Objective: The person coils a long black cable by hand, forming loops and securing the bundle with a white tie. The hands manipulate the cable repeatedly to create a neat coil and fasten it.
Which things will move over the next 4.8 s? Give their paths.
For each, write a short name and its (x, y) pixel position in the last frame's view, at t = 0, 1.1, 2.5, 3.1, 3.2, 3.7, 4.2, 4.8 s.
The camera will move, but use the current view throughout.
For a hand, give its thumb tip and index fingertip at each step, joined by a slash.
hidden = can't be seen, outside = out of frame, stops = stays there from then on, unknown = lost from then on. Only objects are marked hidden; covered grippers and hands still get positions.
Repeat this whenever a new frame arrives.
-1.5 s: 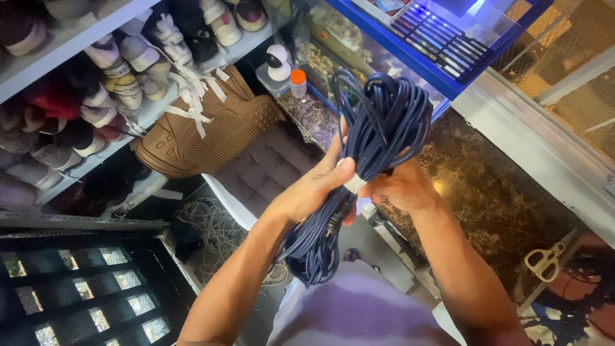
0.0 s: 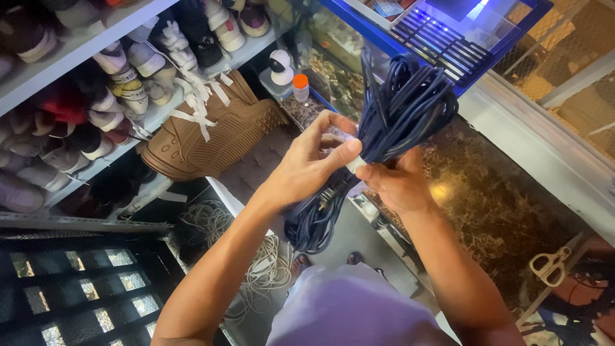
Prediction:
coiled black cable: (367, 152) (335, 134) (303, 146) (303, 148) (302, 148) (307, 155) (308, 165) (308, 170)
white tie strip: (354, 163) (333, 139) (311, 142) (312, 144) (312, 145) stops
left hand: (361, 144)/(355, 126) (331, 166)/(321, 116) (319, 173)/(306, 138) (319, 178)/(313, 134) (318, 178)/(312, 134) (318, 184)/(316, 138) (309, 192)/(326, 170) (296, 184)/(341, 159)
right hand: (361, 170)/(364, 143) (343, 153)/(347, 139) (340, 153)/(334, 141) (352, 149)/(347, 148) (349, 150)/(348, 149) (346, 141)/(345, 143) (332, 142)/(327, 135) (336, 145)/(329, 149)

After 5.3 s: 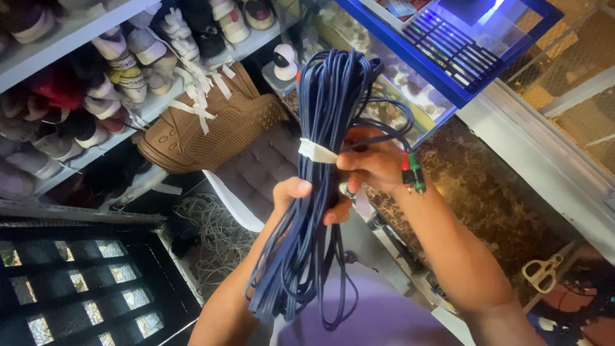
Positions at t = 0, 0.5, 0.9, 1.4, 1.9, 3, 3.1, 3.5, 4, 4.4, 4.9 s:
coiled black cable: (317, 173) (331, 170) (345, 155) (333, 145) (332, 132) (300, 148) (299, 149) (304, 162) (304, 168) (309, 172) (310, 151)
white tie strip: (318, 152) (328, 147) (336, 135) (316, 141) hidden (302, 150) (303, 151) (304, 153) (306, 165) (311, 170) (308, 152)
left hand: (303, 186)/(349, 171) (316, 172)/(365, 186) (330, 162)/(340, 136) (345, 188)/(308, 116) (326, 183)/(287, 120) (317, 175)/(289, 135) (318, 177)/(296, 139) (324, 194)/(315, 150) (315, 212)/(325, 162) (312, 220)/(332, 159) (318, 173)/(306, 123)
right hand: (341, 159)/(331, 148) (346, 149)/(328, 142) (354, 141)/(355, 120) (330, 148)/(341, 121) (311, 151)/(326, 130) (322, 156)/(327, 150) (326, 156)/(331, 151) (327, 151)/(333, 148) (325, 161)/(322, 151) (329, 168)/(320, 171) (325, 149)/(315, 149)

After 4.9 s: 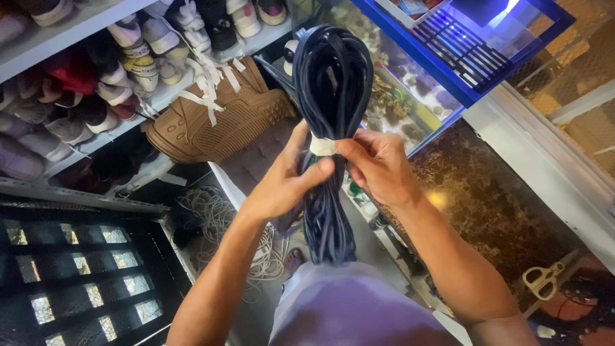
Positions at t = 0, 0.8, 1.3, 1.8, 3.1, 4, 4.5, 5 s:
coiled black cable: (326, 146) (334, 139) (316, 131) (313, 132) (331, 150) (341, 123) (322, 130) (328, 134)
white tie strip: (323, 147) (319, 149) (337, 147) (336, 146) (335, 154) (337, 140) (328, 142) (330, 146)
left hand: (334, 168)/(323, 117) (341, 144)/(336, 128) (319, 132)/(314, 144) (317, 126)/(307, 146) (313, 138)/(327, 127) (363, 151)/(329, 106) (325, 137)/(331, 122) (318, 138)/(333, 123)
right hand: (341, 144)/(330, 145) (338, 153)/(342, 141) (369, 171)/(371, 134) (374, 158)/(377, 150) (347, 143)/(351, 139) (357, 135)/(363, 131) (344, 136)/(350, 130) (342, 141)/(352, 135)

